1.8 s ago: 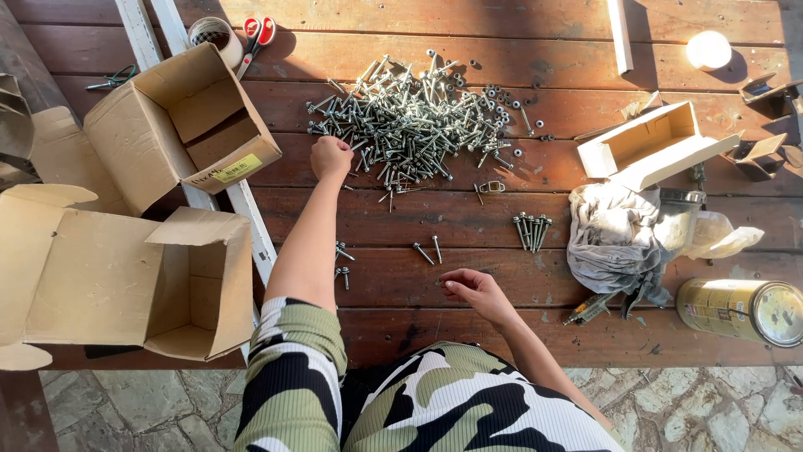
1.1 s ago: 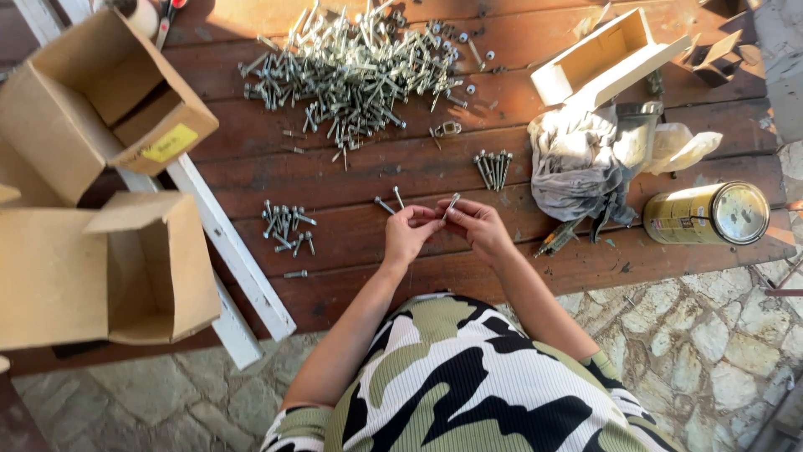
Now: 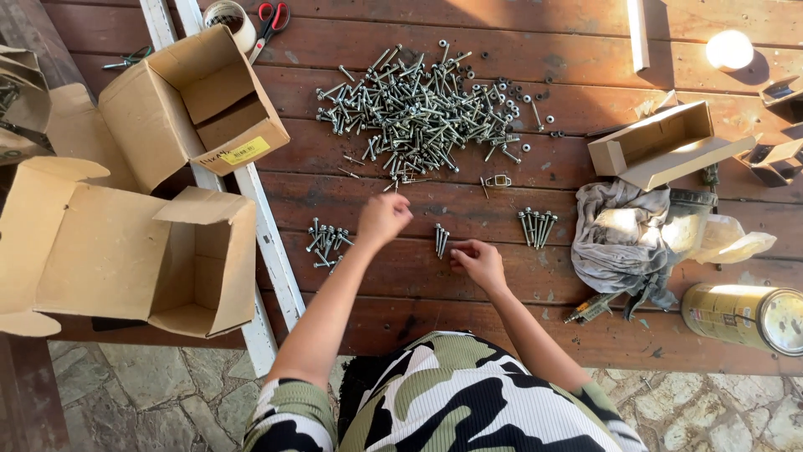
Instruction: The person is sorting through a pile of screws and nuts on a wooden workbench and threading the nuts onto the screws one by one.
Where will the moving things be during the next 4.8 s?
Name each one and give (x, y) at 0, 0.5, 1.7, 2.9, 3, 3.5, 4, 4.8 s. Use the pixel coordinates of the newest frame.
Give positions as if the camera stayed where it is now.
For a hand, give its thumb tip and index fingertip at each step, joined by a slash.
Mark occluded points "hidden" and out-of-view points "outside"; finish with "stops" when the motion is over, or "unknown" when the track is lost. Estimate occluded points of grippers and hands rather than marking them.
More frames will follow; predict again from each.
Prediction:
short silver screw: hidden (371, 155) (344, 259) hidden hidden hidden hidden hidden
left hand: (410, 212)/(413, 206) (379, 158)/(371, 158) (342, 259)/(342, 247) (372, 151)/(364, 151) (372, 153)/(367, 156) (443, 248)/(442, 239) (432, 222)/(437, 212) (433, 263)/(441, 234)
right hand: (448, 254)/(449, 247) (463, 261)/(458, 255) (412, 260)/(406, 257) (449, 262)/(444, 258) (451, 260)/(445, 256) (444, 237)/(444, 232) (451, 244)/(453, 243) (446, 248)/(450, 242)

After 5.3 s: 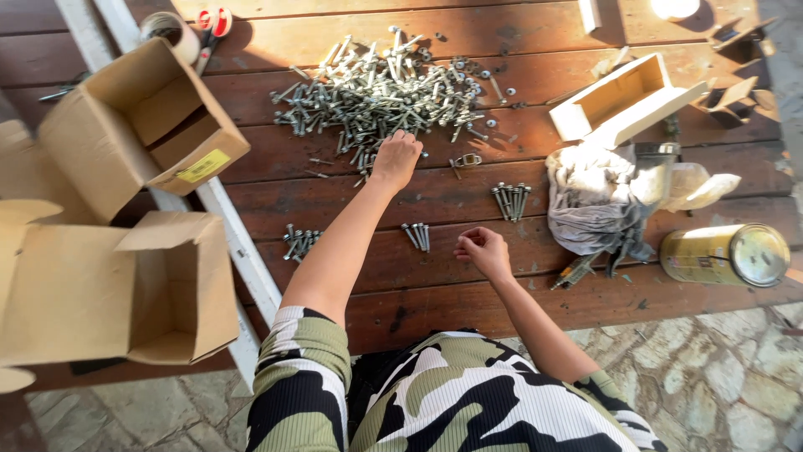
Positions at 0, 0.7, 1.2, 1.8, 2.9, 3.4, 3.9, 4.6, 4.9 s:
long silver screw: hidden (456, 198) (540, 207) (531, 209) stops
short silver screw: hidden hidden hidden hidden (407, 173) (417, 249) (355, 258) hidden hidden
left hand: (410, 161)/(415, 151) (462, 192)/(457, 178) (442, 249)/(438, 234) (399, 248)/(395, 236) (408, 168)/(405, 164) (418, 263)/(416, 250) (357, 266)/(354, 261) (383, 367)/(381, 378) (409, 360)/(407, 362)
right hand: (459, 240)/(459, 238) (465, 216)/(464, 209) (532, 216)/(538, 214) (527, 217)/(532, 214) (495, 224)/(496, 216) (417, 245)/(417, 239) (367, 266)/(364, 257) (422, 225)/(416, 226) (387, 192)/(384, 184)

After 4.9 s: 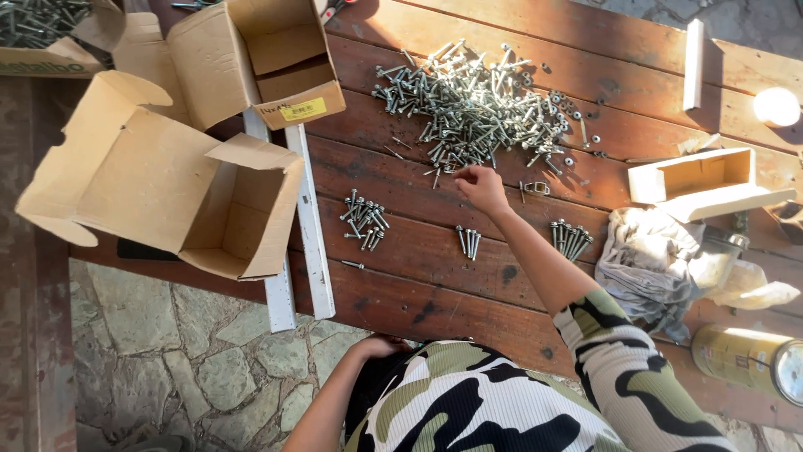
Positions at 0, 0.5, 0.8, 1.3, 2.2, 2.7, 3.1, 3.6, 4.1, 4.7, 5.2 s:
short silver screw: hidden hidden (424, 139) (448, 164) hidden hidden hidden hidden hidden hidden hidden
short silver screw: hidden hidden hidden hidden hidden hidden (429, 161) (401, 194) (370, 232) hidden hidden
left hand: (416, 349)/(411, 352) (376, 353)/(372, 357) (371, 343)/(367, 345) (423, 296)/(426, 290) (409, 221)/(403, 218) (439, 167)/(434, 164) (428, 168)/(426, 169) (423, 168)/(421, 165) (374, 233)/(370, 231) (447, 172)/(437, 162) (422, 177)/(423, 171)
right hand: (453, 183)/(452, 175) (430, 148)/(429, 150) (433, 151)/(430, 149) (463, 177)/(454, 168) (461, 260)/(456, 254) (488, 263)/(482, 257) (489, 259)/(482, 254) (501, 272)/(495, 265) (479, 262)/(472, 256) (514, 281)/(509, 275) (498, 268)/(494, 262)

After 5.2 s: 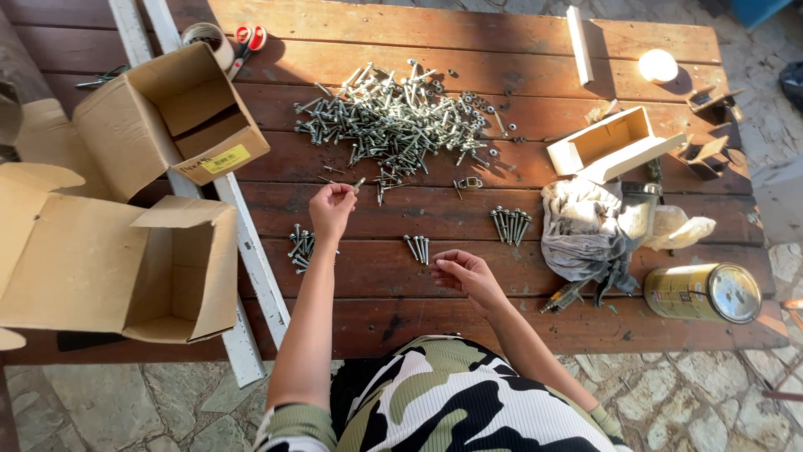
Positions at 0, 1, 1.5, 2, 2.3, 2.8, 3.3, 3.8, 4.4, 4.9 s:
short silver screw: (359, 185) (341, 273) (325, 243) (309, 246) (307, 246) hidden hidden hidden hidden hidden
silver hex-head screw: hidden (392, 213) (417, 236) (398, 235) (394, 232) (379, 260) hidden hidden hidden hidden
left hand: (353, 196)/(352, 190) (337, 280)/(339, 277) (322, 249)/(314, 239) (313, 249)/(305, 244) (312, 247)/(305, 237) (375, 267)/(368, 248) (314, 265)/(310, 261) (338, 221)/(331, 214) (362, 155)/(363, 157) (423, 184)/(419, 179)
right hand: (439, 263)/(435, 259) (391, 228)/(396, 223) (423, 242)/(417, 231) (407, 239)/(404, 226) (403, 235)/(402, 226) (387, 262)/(384, 252) (397, 257)/(395, 249) (440, 248)/(438, 241) (483, 264)/(482, 256) (465, 230)/(463, 223)

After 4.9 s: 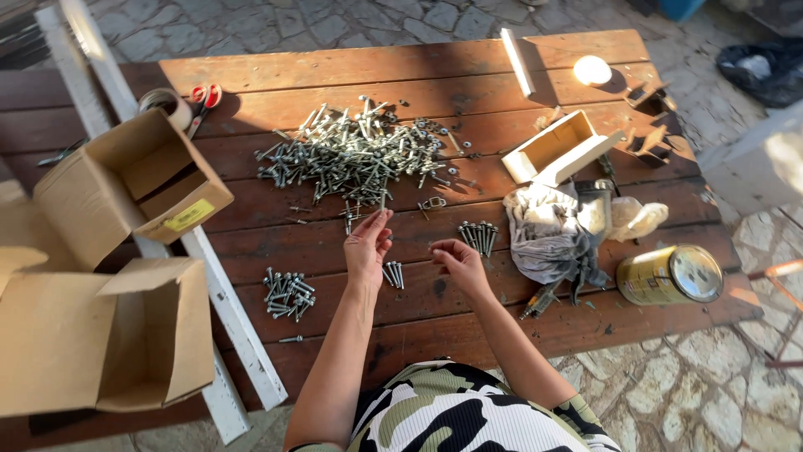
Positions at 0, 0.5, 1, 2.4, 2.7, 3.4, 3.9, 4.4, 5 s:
short silver screw: (383, 201) (330, 245) (294, 302) hidden hidden hidden hidden hidden hidden
silver hex-head screw: hidden hidden hidden hidden (384, 234) (403, 254) (388, 281) hidden hidden
left hand: (387, 214)/(384, 210) (331, 260)/(329, 255) (299, 301)/(298, 302) (337, 177)/(337, 177) (387, 237)/(384, 229) (376, 271)/(375, 263) (299, 289)/(289, 290) (319, 214)/(306, 211) (316, 209)/(311, 200)
right hand: (435, 252)/(432, 245) (388, 248)/(383, 244) (401, 265)/(396, 264) (432, 264)/(428, 256) (380, 246)/(378, 237) (401, 262)/(399, 256) (382, 276)/(379, 267) (392, 274)/(389, 267) (397, 259)/(394, 252)

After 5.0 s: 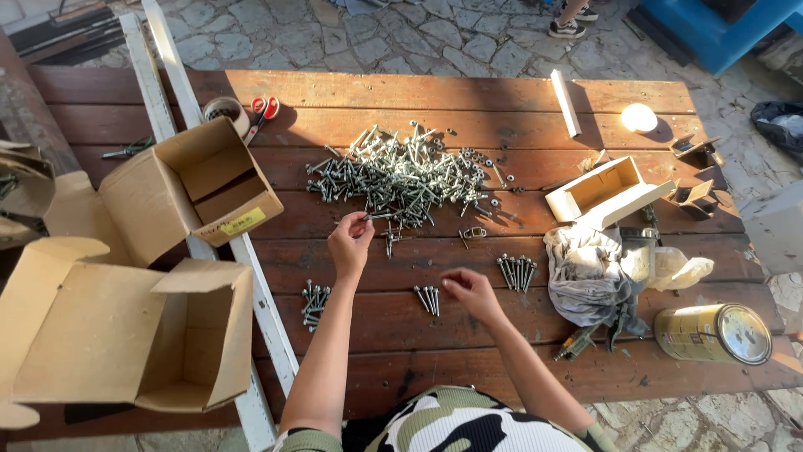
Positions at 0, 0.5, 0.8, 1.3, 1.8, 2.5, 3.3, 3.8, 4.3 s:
silver hex-head screw: (379, 216) (429, 251) (450, 256) (438, 290) (433, 282) (451, 266) (441, 298) hidden hidden
left hand: (369, 224)/(364, 216) (426, 250)/(432, 237) (406, 270)/(407, 261) (413, 297)/(407, 295) (425, 288)/(421, 283) (431, 278)/(428, 275) (432, 307)/(431, 294) (388, 215)/(389, 209) (408, 224)/(404, 218)
right hand: (444, 283)/(441, 275) (430, 267)/(428, 256) (449, 268)/(448, 260) (438, 298)/(439, 291) (428, 293)/(430, 285) (448, 278)/(449, 270) (448, 307)/(444, 292) (463, 310)/(458, 296) (462, 293)/(460, 283)

